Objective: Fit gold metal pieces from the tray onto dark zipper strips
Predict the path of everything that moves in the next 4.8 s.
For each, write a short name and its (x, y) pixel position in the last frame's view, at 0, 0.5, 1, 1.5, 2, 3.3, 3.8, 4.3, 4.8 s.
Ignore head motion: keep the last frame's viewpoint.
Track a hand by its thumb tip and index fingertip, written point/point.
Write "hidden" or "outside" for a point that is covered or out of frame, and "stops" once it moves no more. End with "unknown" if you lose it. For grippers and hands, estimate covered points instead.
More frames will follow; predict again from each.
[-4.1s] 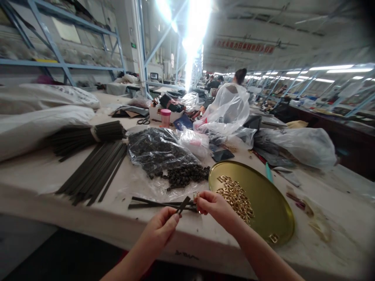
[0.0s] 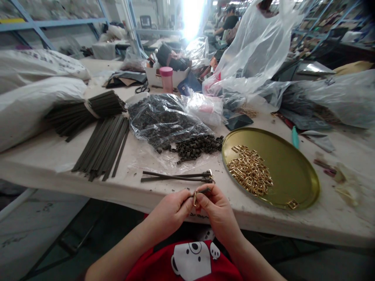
left hand: (195, 201)/(195, 212) (199, 204)/(198, 209) (199, 206)/(199, 210) (196, 202)/(197, 205) (196, 196)/(195, 204) (198, 202)/(192, 210) (195, 203)/(191, 210) (195, 202)/(193, 209) (197, 201)/(196, 209)
right hand: (199, 194)/(200, 193) (200, 198)/(199, 199) (201, 199)/(200, 197) (195, 196)/(198, 194) (199, 196)/(199, 192) (211, 202)/(199, 200) (200, 207)/(201, 205) (200, 200)/(203, 205) (201, 201)/(200, 196)

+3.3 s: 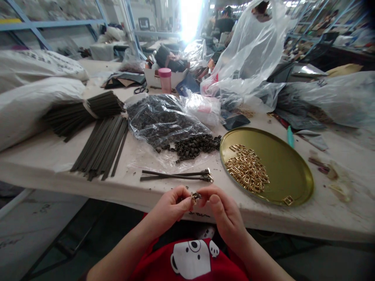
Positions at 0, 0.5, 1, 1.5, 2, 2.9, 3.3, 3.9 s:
left hand: (197, 198)/(192, 206) (194, 199)/(191, 206) (194, 198)/(192, 205) (197, 198)/(195, 205) (195, 198)/(193, 206) (196, 199)/(196, 205) (197, 202)/(196, 206) (195, 203)/(199, 203)
right hand: (210, 197)/(199, 195) (199, 202)/(200, 200) (199, 196)/(203, 200) (200, 197)/(200, 192) (199, 198)/(203, 196) (201, 200)/(202, 196) (202, 197)/(201, 196) (203, 208)/(196, 199)

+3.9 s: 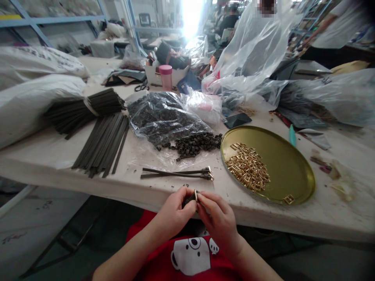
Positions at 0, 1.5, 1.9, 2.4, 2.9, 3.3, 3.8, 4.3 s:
dark strap: (190, 199) (194, 207) (195, 210) (199, 201) (201, 203) (200, 205) (200, 200) (192, 195)
gold metal buckle: (196, 197) (202, 201) (200, 207) (201, 193) hidden hidden hidden (196, 193)
left hand: (194, 201)/(199, 201) (198, 208)/(199, 210) (196, 213)/(198, 218) (193, 201)/(200, 200) (196, 198)/(204, 198) (196, 203)/(200, 207) (197, 199)/(200, 203) (193, 200)/(195, 185)
right hand: (202, 206)/(195, 197) (205, 206)/(203, 195) (201, 209)/(193, 200) (204, 189)/(197, 190) (204, 188)/(196, 188) (203, 189)/(205, 200) (209, 200)/(203, 196) (201, 202)/(196, 200)

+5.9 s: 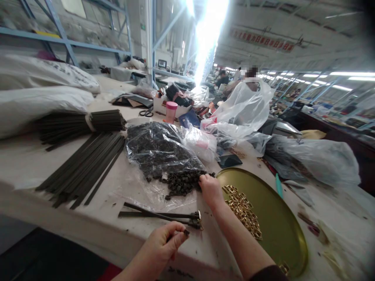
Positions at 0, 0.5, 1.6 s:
dark strap: (185, 233) (182, 242) outside
small dark keeper loop: (200, 181) (192, 242) outside
left hand: (187, 233)/(185, 240) (189, 248)/(188, 252) outside
right hand: (202, 182)/(201, 184) (194, 239)/(199, 248) outside

